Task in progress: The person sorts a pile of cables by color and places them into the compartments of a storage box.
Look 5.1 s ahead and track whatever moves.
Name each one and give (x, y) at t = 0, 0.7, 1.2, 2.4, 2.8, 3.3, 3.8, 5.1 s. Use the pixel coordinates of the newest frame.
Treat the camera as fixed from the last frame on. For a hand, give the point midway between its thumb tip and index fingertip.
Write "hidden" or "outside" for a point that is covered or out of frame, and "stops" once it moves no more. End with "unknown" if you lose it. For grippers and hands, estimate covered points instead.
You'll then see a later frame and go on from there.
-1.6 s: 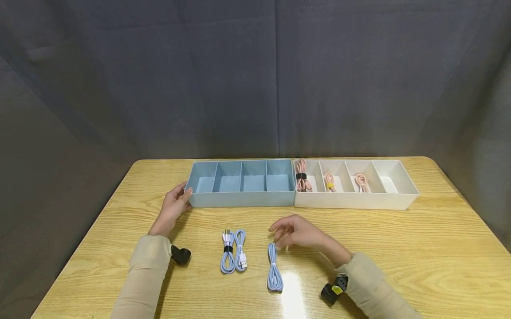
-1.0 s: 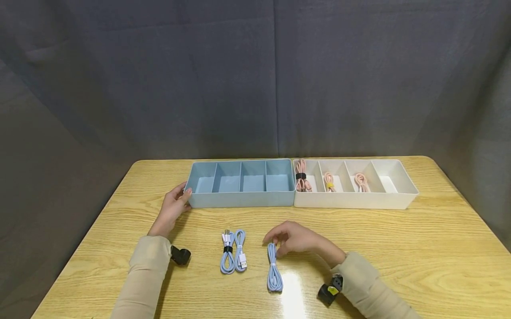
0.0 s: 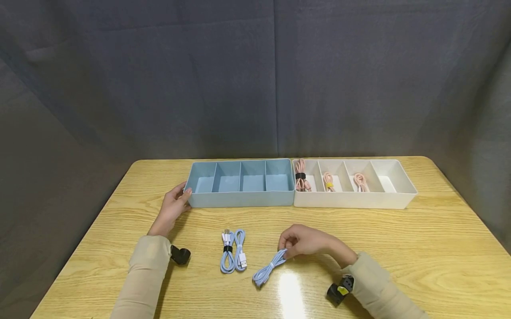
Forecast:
light blue cable with thin white tie: (271, 267) (274, 252) (275, 232) (279, 197) (279, 185) (278, 174) (281, 171) (273, 180)
right hand: (283, 250) (290, 246) (290, 234) (289, 212) (287, 200) (284, 189) (285, 185) (275, 196)

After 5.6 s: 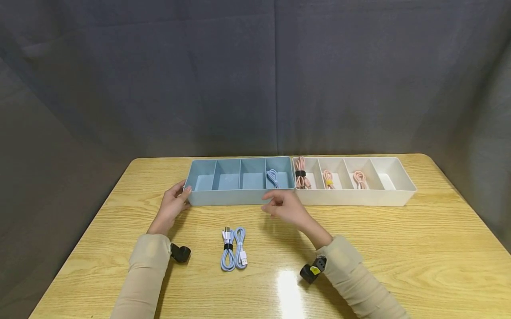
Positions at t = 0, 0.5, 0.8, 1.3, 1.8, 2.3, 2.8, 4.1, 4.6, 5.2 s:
light blue cable with white plugs: (240, 247) (240, 247) (240, 247) (240, 247) (242, 248) (242, 248) (246, 249) (261, 253) (256, 234) (255, 218)
right hand: (263, 201) (251, 211) (246, 213) (241, 218) (239, 228) (241, 228) (247, 230) (272, 237) (271, 227) (268, 215)

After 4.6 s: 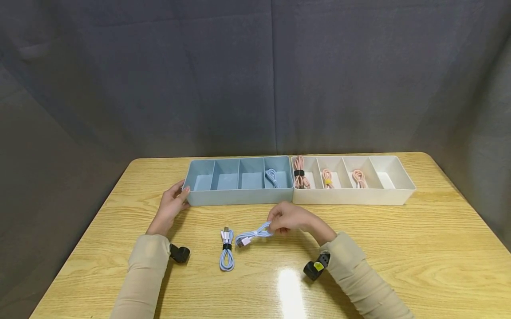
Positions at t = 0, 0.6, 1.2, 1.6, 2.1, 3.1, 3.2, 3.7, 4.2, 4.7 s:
light blue cable with white plugs: (255, 234) (254, 218) (254, 203) (253, 192) (254, 180) (255, 171) (255, 176) (247, 180) stops
right hand: (270, 226) (267, 215) (266, 210) (264, 202) (263, 191) (260, 179) (261, 179) (258, 183) (250, 193) (241, 203)

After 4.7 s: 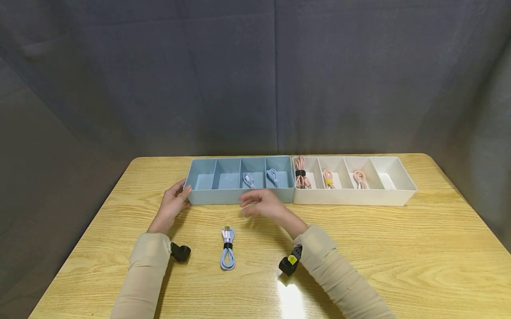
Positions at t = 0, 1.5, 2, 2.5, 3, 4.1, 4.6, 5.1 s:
light blue cable with black strap: (228, 248) (228, 249) (233, 250) (235, 252) (237, 253) (235, 233) (235, 218) (236, 199)
right hand: (242, 202) (234, 230) (243, 231) (247, 236) (251, 240) (252, 228) (252, 218) (251, 205)

